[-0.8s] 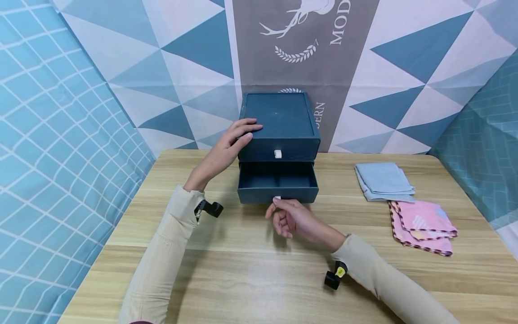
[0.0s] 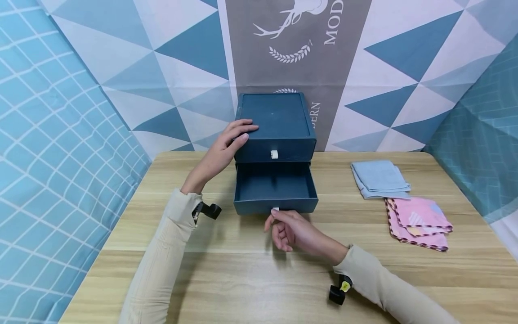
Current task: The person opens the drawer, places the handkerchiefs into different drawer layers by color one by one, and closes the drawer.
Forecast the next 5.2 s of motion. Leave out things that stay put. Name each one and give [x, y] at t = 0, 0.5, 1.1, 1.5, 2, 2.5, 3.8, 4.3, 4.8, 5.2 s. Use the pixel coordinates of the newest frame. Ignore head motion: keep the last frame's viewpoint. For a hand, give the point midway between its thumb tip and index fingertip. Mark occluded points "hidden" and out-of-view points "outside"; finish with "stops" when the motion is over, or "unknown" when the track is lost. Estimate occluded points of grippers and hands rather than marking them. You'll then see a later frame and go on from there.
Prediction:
pink handkerchief with striped edge: [418, 222] [418, 222] [418, 222] [418, 222] [418, 222] [418, 222] [418, 221] [414, 229] [410, 224] [407, 219]
right hand: [264, 223] [264, 228] [289, 243] [321, 223] [371, 196] [408, 185] [424, 204] [426, 215] unknown

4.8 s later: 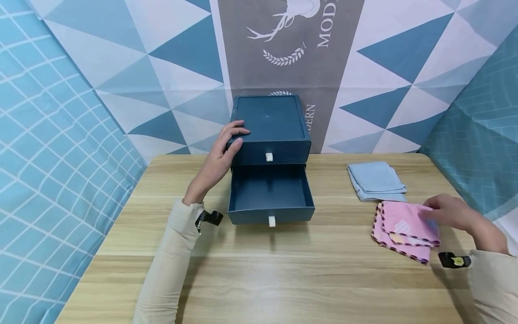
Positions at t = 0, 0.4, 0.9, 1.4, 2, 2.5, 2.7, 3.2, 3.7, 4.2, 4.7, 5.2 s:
pink handkerchief with striped edge: [404, 226] [400, 221] [399, 217] [397, 215] [394, 210] [386, 204] [379, 201] [364, 193] [344, 177] [308, 166] [277, 173] [272, 184]

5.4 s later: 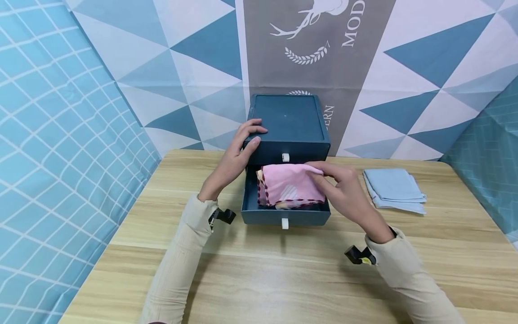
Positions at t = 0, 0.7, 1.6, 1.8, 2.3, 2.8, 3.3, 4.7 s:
right hand: [304, 171] [296, 171] [299, 174] [299, 175] [306, 181] [301, 241] [267, 244] [263, 231]

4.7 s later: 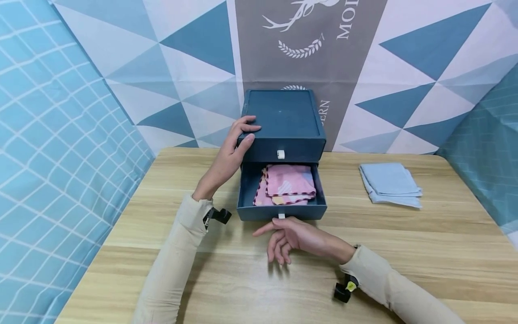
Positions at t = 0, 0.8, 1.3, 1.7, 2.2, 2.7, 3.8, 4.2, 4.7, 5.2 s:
dark blue drawer with white pull tab: [282, 208] [281, 202] [281, 198] [280, 192] [280, 183] [279, 177] [279, 172] stops
right hand: [259, 229] [258, 225] [258, 221] [260, 217] [262, 208] [262, 199] [262, 187] [257, 190] [261, 203] [263, 198]

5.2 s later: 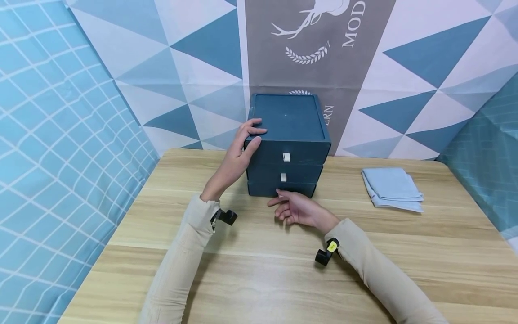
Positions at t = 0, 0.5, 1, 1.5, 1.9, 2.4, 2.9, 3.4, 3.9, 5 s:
dark blue drawer with white pull tab: [282, 189] [282, 188] [282, 190] [282, 192] [282, 194] [283, 198] [284, 203] [285, 207] [287, 215] [284, 216]
right hand: [267, 200] [267, 199] [268, 203] [267, 207] [269, 212] [269, 221] [268, 231] [269, 239] [270, 257] [330, 267]

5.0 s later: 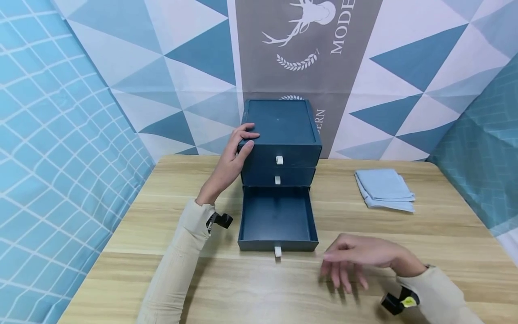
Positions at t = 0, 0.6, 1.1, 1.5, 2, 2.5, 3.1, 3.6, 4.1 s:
light blue handkerchief: [384, 189] [384, 189] [384, 189] [384, 189] [380, 188] [379, 192] [380, 193] [377, 188] [374, 185]
right hand: [322, 267] [365, 189] [373, 158] [386, 159] [384, 176] [390, 180] [391, 180] [392, 172] [391, 167]

